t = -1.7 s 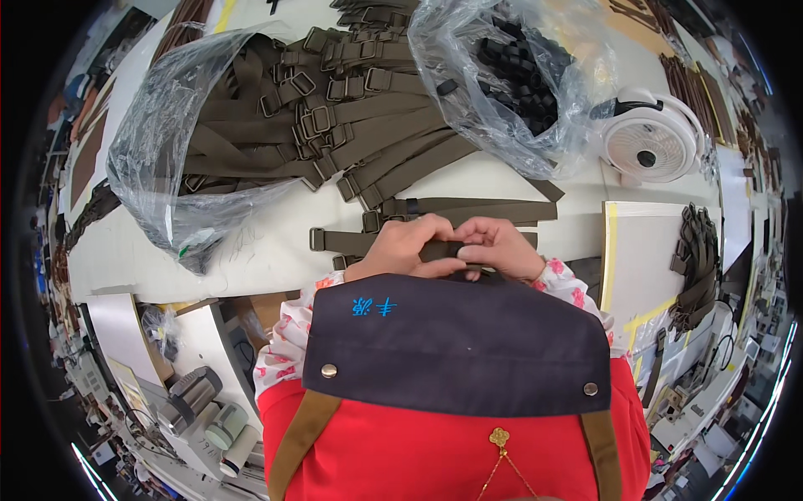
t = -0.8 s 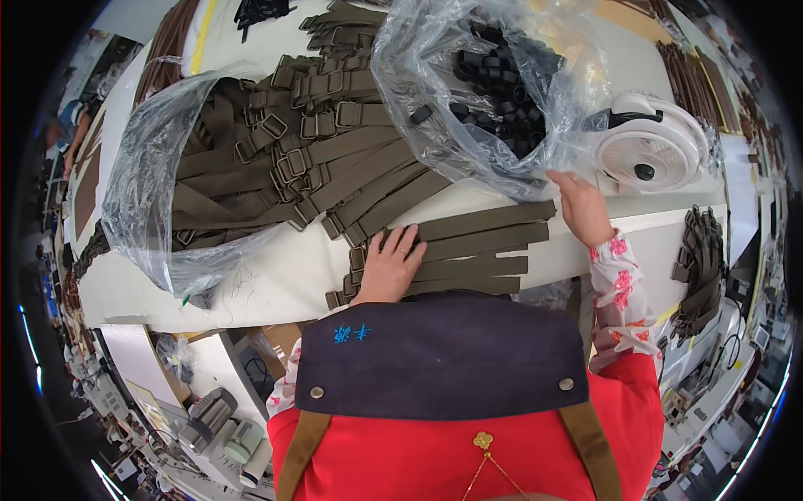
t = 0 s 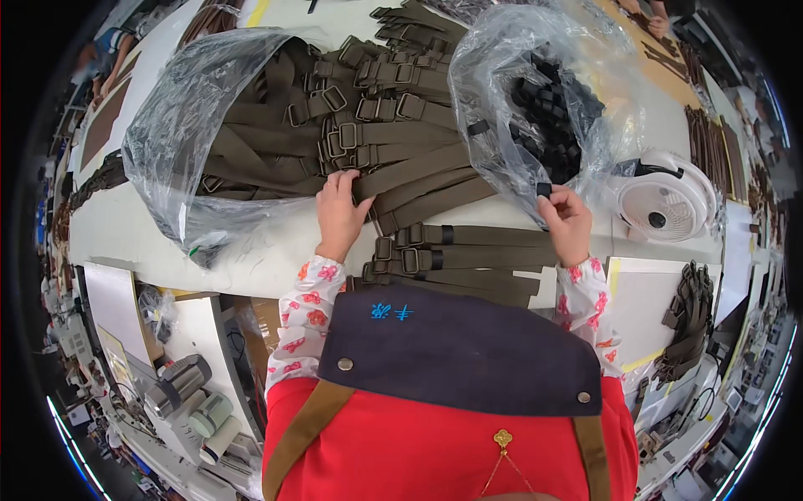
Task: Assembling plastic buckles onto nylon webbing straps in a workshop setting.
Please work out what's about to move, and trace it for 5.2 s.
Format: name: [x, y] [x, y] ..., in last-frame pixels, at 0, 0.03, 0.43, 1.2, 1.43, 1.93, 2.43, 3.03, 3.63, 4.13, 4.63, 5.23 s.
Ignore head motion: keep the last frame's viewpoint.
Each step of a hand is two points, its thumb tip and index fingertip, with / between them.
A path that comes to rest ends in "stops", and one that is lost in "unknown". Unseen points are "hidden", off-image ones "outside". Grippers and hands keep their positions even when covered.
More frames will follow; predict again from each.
olive webbing strap: [408, 170] [405, 171] [354, 218] [346, 247] [398, 290] [383, 291] [464, 261] [477, 254] hidden hidden hidden hidden
olive webbing strap: hidden hidden hidden hidden hidden hidden hidden [421, 171] [389, 205] [356, 219] [405, 248] [419, 264]
black buckle loop: [543, 190] [537, 196] [510, 233] [489, 245] [478, 258] [493, 291] [422, 261] hidden hidden hidden hidden hidden
black buckle loop: hidden hidden hidden hidden hidden hidden hidden hidden [533, 200] [497, 243] [496, 245] [454, 275]
left hand: [371, 200]/[362, 178] [366, 204]/[356, 183] [311, 251]/[301, 226] [367, 228]/[367, 213] [438, 264]/[446, 249] [472, 314]/[471, 303] [428, 276]/[420, 260] [418, 253]/[422, 242] [334, 239]/[334, 231] [403, 207]/[408, 186] [464, 266]/[470, 246] [466, 284]/[469, 255]
right hand: [536, 200]/[543, 196] [532, 207]/[539, 202] [510, 237]/[508, 217] [495, 250]/[486, 228] [486, 259]/[473, 241] [492, 293]/[483, 278] [555, 268]/[555, 256] [545, 152]/[554, 153] [537, 196]/[536, 195] [500, 245]/[495, 229] [504, 247]/[492, 231] [457, 282]/[451, 265]

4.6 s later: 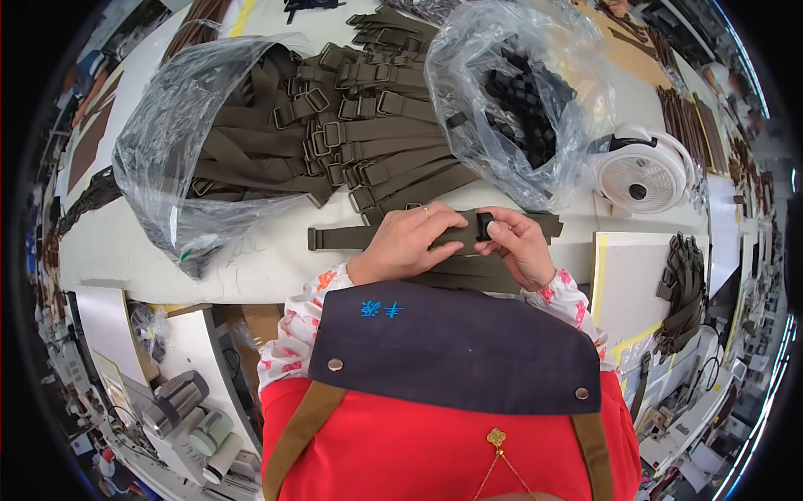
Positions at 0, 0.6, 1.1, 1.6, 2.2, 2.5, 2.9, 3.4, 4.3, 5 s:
olive webbing strap: [395, 234] [410, 249] [411, 245] [465, 230] hidden hidden hidden hidden hidden hidden
olive webbing strap: hidden hidden hidden hidden hidden [421, 192] [421, 192] [424, 193] [423, 234] [435, 247]
black buckle loop: [483, 225] [445, 257] [436, 245] hidden hidden hidden hidden hidden hidden hidden
black buckle loop: [455, 120] [455, 120] [455, 120] [455, 120] [455, 114] [468, 137] [454, 225] [471, 223] [497, 220] [508, 245]
left hand: [454, 247]/[458, 225] [458, 264]/[458, 235] [455, 262]/[443, 239] [418, 234]/[413, 224] [431, 252]/[437, 230] [428, 233]/[430, 216] [447, 240]/[443, 235] [451, 198]/[449, 179] [443, 253]/[452, 230] [474, 269]/[478, 261]
right hand: [492, 226]/[479, 213] [449, 264]/[441, 248] [472, 248]/[477, 243] [567, 230]/[563, 215] [460, 125]/[455, 120] [469, 139]/[455, 134] [468, 214]/[449, 209] [463, 298]/[460, 289] [504, 221]/[499, 207] [511, 244]/[503, 234]

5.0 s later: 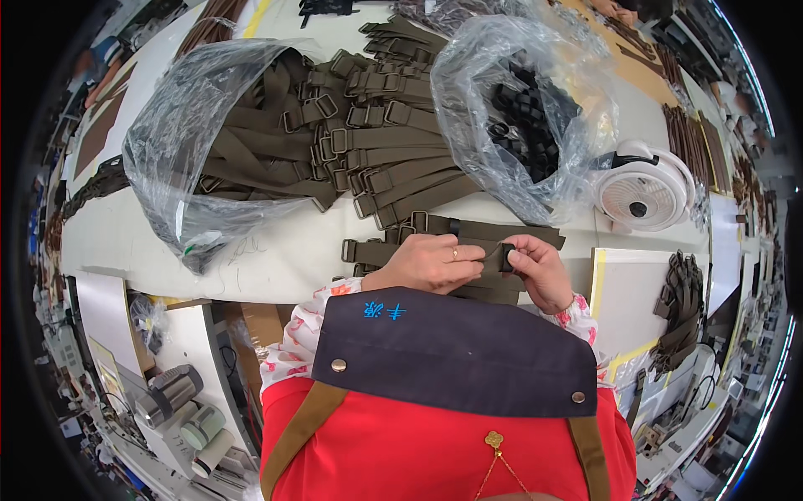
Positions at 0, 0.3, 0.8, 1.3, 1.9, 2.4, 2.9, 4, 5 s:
olive webbing strap: [433, 257] [427, 267] [460, 250] [466, 258] hidden hidden hidden hidden hidden
olive webbing strap: hidden hidden hidden hidden [411, 187] [411, 187] [408, 180] [355, 217] [404, 268]
black buckle loop: [506, 258] [477, 275] [427, 253] hidden hidden hidden hidden hidden hidden
black buckle loop: hidden hidden hidden hidden [517, 184] [470, 257] hidden [459, 277] [467, 282]
left hand: [471, 280]/[475, 272] [473, 292]/[471, 276] [438, 264]/[427, 249] [437, 286]/[440, 272] [430, 250]/[436, 230] [461, 273]/[458, 264] [408, 190]/[406, 168] [391, 212]/[396, 189] [449, 290]/[456, 282]
right hand: [508, 257]/[501, 247] [479, 283]/[472, 269] [538, 250]/[537, 241] [553, 179]/[550, 165] [515, 180]/[501, 180] [481, 248]/[465, 234] [464, 309]/[469, 300] [459, 284]/[453, 268] [470, 278]/[466, 274]

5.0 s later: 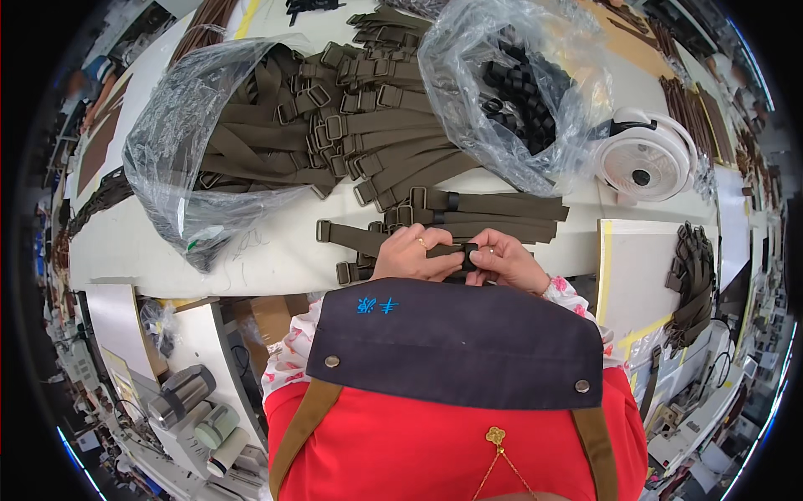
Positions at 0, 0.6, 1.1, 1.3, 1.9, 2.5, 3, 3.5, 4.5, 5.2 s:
olive webbing strap: [404, 247] [466, 223] [473, 225] hidden hidden hidden hidden hidden hidden hidden
olive webbing strap: hidden hidden hidden hidden hidden [399, 142] [390, 134] [375, 182] [390, 226] [416, 252]
black buckle loop: [469, 257] [419, 234] hidden hidden hidden hidden hidden hidden hidden hidden
black buckle loop: hidden hidden hidden [502, 126] [471, 207] [474, 239] [472, 241] [470, 244] [476, 229] [452, 257]
left hand: [452, 267]/[458, 257] [420, 239]/[406, 233] [435, 251]/[444, 227] [428, 245]/[432, 225] [461, 213]/[466, 210] [456, 228]/[457, 234] [370, 130]/[364, 108] [317, 223]/[319, 216] [440, 248]/[465, 216] [463, 270]/[460, 243]
right hand: [473, 252]/[468, 249] [548, 219]/[547, 209] [532, 143]/[529, 135] [504, 125]/[509, 125] [487, 223]/[481, 212] [463, 250]/[462, 231] [486, 282]/[478, 267] [469, 256]/[467, 236] [484, 227]/[471, 217] [458, 260]/[456, 267]

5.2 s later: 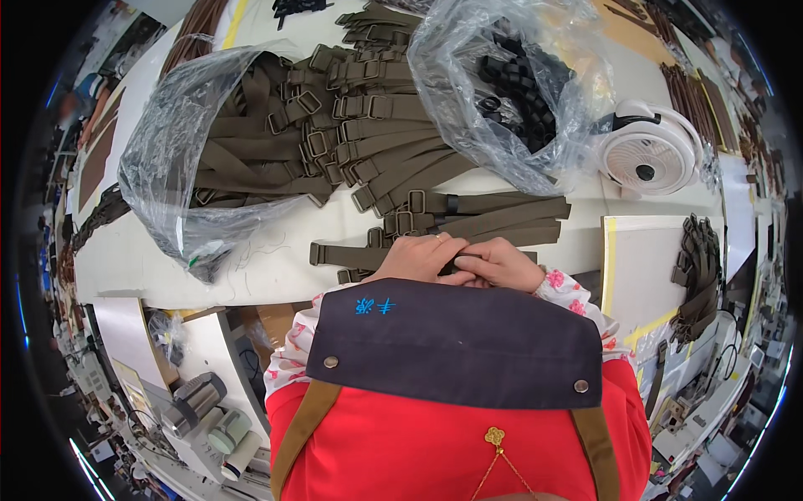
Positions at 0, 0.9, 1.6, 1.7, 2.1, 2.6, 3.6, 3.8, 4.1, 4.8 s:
olive webbing strap: [414, 261] [469, 217] [474, 219] [474, 219] [474, 219] hidden hidden hidden hidden hidden
olive webbing strap: hidden [402, 159] [367, 199] [363, 199] [357, 203] [381, 222] [394, 242] [398, 247] [399, 247] [465, 221]
black buckle loop: [452, 263] [428, 216] [428, 216] [428, 216] [428, 216] hidden hidden hidden hidden hidden
black buckle loop: hidden hidden [505, 184] [503, 188] [488, 206] [477, 228] [462, 238] [455, 245] [439, 247] hidden
left hand: [463, 276]/[459, 248] [416, 218]/[413, 200] [311, 242]/[311, 231] [303, 242]/[303, 230] [403, 192]/[399, 169] [428, 234]/[443, 199] [434, 253]/[441, 241] [450, 263]/[448, 231] [441, 260]/[433, 234] [397, 243]/[390, 214]
right hand: [458, 266]/[457, 272] [533, 142]/[534, 139] [499, 196]/[504, 195] [498, 200]/[504, 198] [487, 216]/[493, 206] [473, 244]/[479, 217] [457, 237]/[450, 226] [450, 246]/[443, 234] [461, 247]/[455, 237] [546, 238]/[538, 209]

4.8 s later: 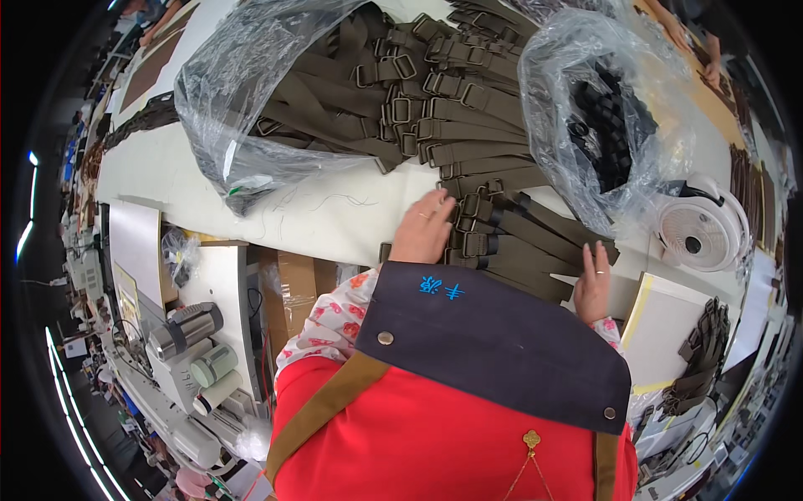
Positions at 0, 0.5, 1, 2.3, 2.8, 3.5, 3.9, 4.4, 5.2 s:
clear plastic bag of black loops: [600, 123] [600, 123] [600, 123] [589, 105] [589, 110] [600, 114] stops
black buckle loop: hidden hidden hidden hidden hidden hidden hidden [593, 144] [523, 261]
left hand: [451, 233]/[453, 203] [311, 202]/[304, 186] [433, 210]/[439, 195] [503, 165]/[533, 137] [460, 184]/[493, 147] [478, 226]/[496, 218] [505, 226]/[508, 210] [505, 225]/[508, 208] [517, 268]/[510, 264]
right hand: [586, 273]/[588, 244] [552, 264]/[559, 238] [587, 211]/[612, 181] [575, 203]/[582, 178] [560, 200]/[576, 173] [547, 238]/[552, 220] [589, 190]/[591, 180] [592, 150]/[590, 136] [529, 265]/[529, 255]

